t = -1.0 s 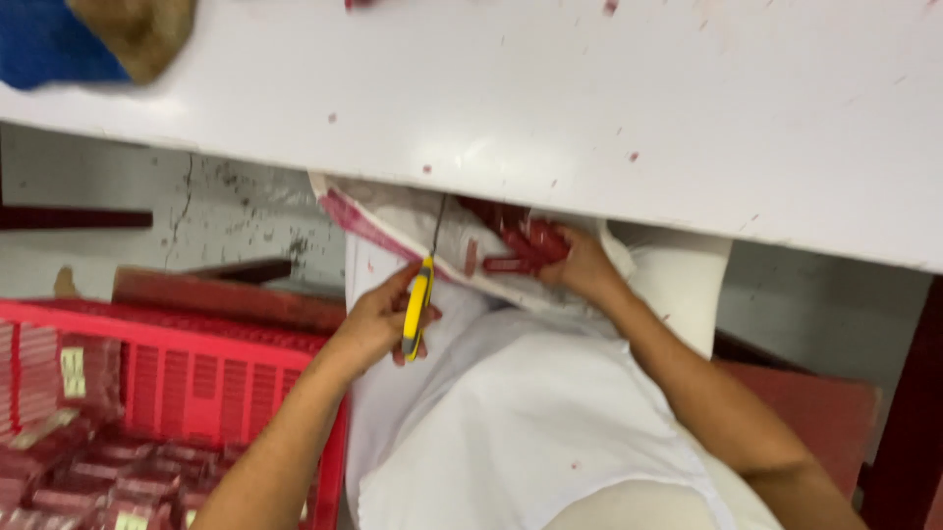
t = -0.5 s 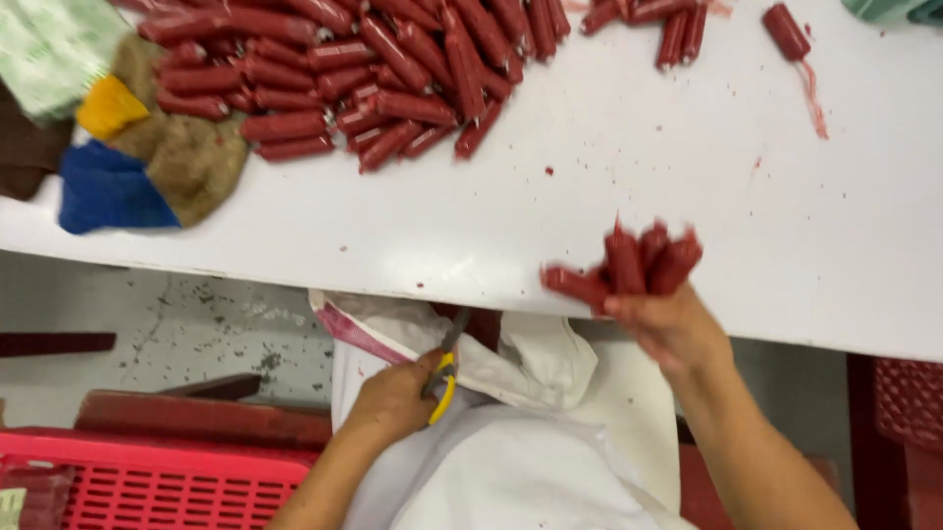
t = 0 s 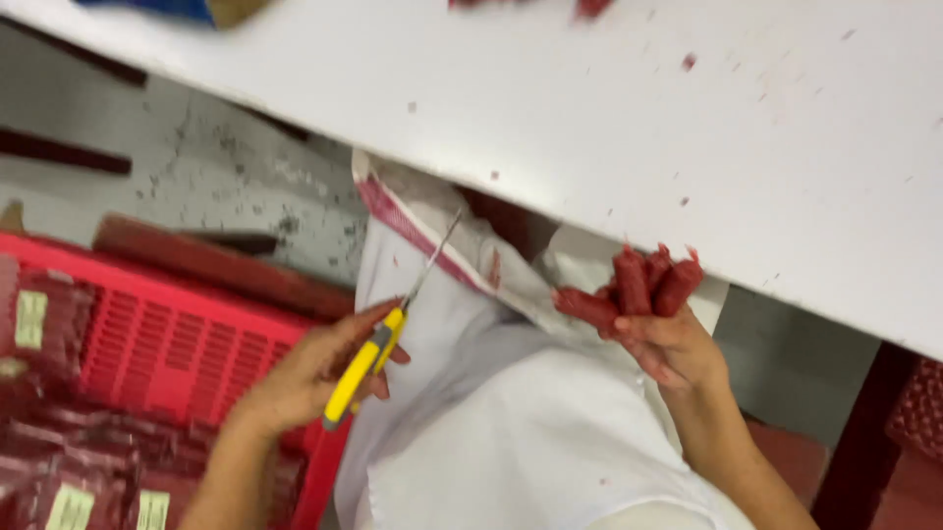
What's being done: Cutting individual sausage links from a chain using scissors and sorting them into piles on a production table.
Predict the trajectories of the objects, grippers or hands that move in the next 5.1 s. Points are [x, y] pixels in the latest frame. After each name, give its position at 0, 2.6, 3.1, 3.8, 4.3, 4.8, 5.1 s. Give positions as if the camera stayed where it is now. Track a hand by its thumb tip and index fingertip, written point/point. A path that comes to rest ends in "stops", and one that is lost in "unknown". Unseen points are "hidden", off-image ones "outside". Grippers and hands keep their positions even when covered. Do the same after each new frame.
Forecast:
yellow-handled scissors: [386, 331] hidden hidden [407, 286] [463, 350] [494, 331] [487, 343]
bunch of red sausages: hidden outside outside [556, 301] [549, 265] [539, 280] [542, 275]
right hand: [623, 329]/[641, 288] outside outside [571, 322]/[553, 279] [550, 288]/[562, 227] [547, 303]/[553, 228] [546, 297]/[551, 231]

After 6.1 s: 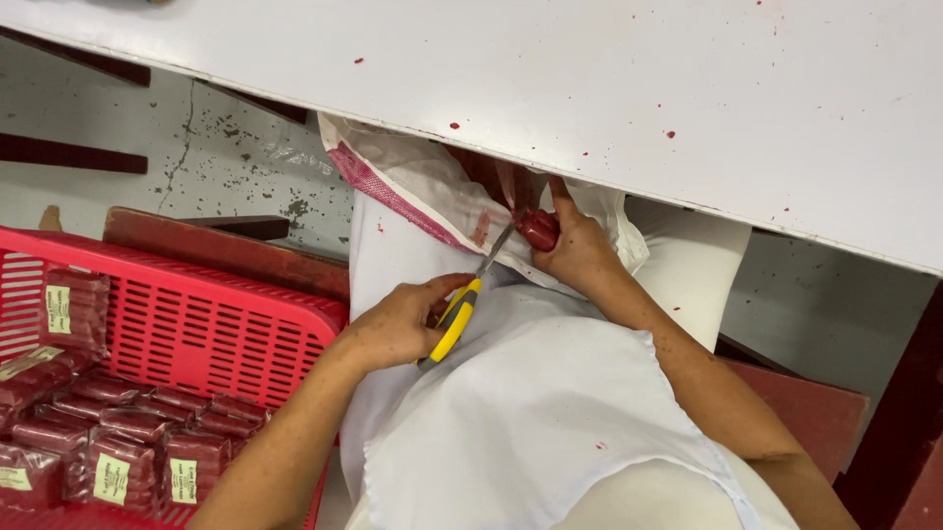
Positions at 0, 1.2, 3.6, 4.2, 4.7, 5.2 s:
yellow-handled scissors: [467, 294] [453, 253] hidden hidden [455, 249] [448, 242]
bunch of red sausages: [536, 228] [664, 206] hidden hidden hidden hidden
left hand: [453, 339]/[472, 287] [446, 284]/[456, 234] unknown
right hand: [536, 256]/[552, 193] [636, 260]/[644, 128] outside outside outside [940, 172]/outside

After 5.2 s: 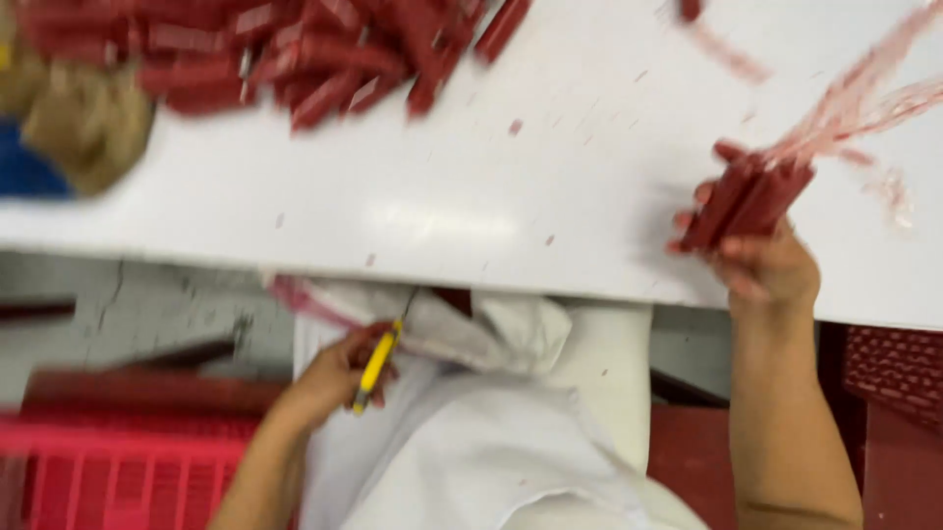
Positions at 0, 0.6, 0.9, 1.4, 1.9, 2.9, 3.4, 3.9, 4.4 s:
yellow-handled scissors: [386, 346] [358, 453] [371, 432] [377, 427] [384, 409] [390, 388] [382, 409] [371, 400] [401, 350]
bunch of red sausages: [746, 200] [462, 321] [466, 331] [463, 330] [461, 329] [459, 323] [467, 322] [468, 317] [582, 32]
left hand: [380, 381]/[391, 325] [349, 517]/[370, 432] [368, 494]/[381, 412] [371, 480]/[385, 410] [373, 460]/[387, 398] [371, 433]/[389, 380] [376, 455]/[390, 396] [372, 442]/[374, 381] [387, 377]/[406, 325]
right hand: [727, 249]/[724, 150] [468, 357]/[455, 313] [479, 368]/[457, 328] [483, 367]/[459, 319] [490, 361]/[464, 316] [493, 343]/[467, 308] [480, 354]/[461, 319] [483, 351]/[472, 315] [542, 106]/[573, 9]

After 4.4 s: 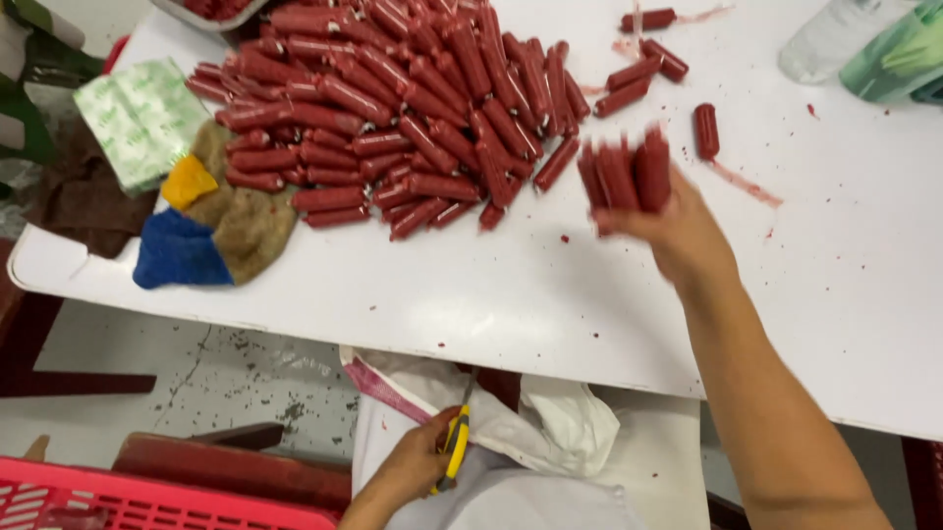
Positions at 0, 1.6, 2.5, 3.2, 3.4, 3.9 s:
yellow-handled scissors: [460, 431] [440, 422] [430, 488] [451, 469] [455, 466] [439, 483]
bunch of red sausages: hidden [702, 77] [515, 420] [514, 419] [514, 415] [533, 412]
left hand: [447, 457]/[465, 408] [433, 431]/[435, 396] outside/[437, 474] [443, 519]/[457, 458] [440, 511]/[456, 454] outside/[450, 472]
right hand: [596, 225]/[616, 160] [700, 109]/[707, 86] [517, 434]/[507, 419] [512, 443]/[510, 428] [514, 439]/[509, 419] [540, 418]/[522, 412]

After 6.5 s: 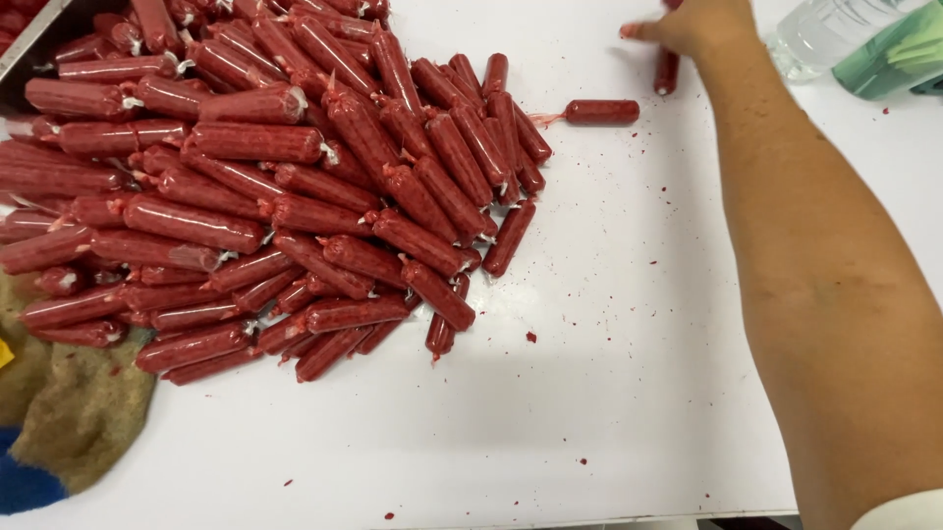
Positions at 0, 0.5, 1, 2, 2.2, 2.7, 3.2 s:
yellow-handled scissors: hidden [422, 524] outside outside outside outside outside
bunch of red sausages: [667, 59] [659, 49] [634, 518] outside [506, 523] [509, 524] outside
right hand: [620, 33]/[666, 15] [647, 95]/[643, 53] outside/[609, 487] outside/[488, 508] outside/[493, 503] outside/[503, 511] outside

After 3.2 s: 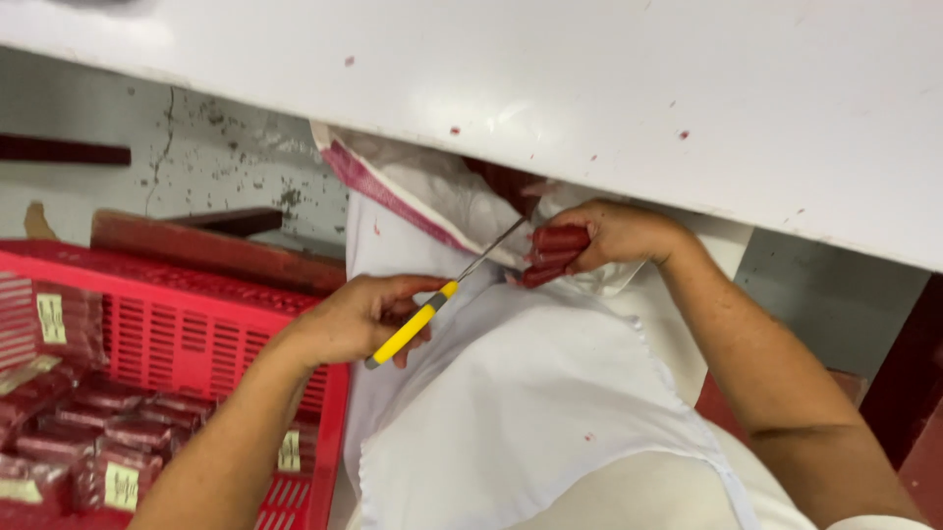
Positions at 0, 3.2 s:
yellow-handled scissors: [435, 303] [221, 69]
left hand: [414, 346]/[444, 288] outside

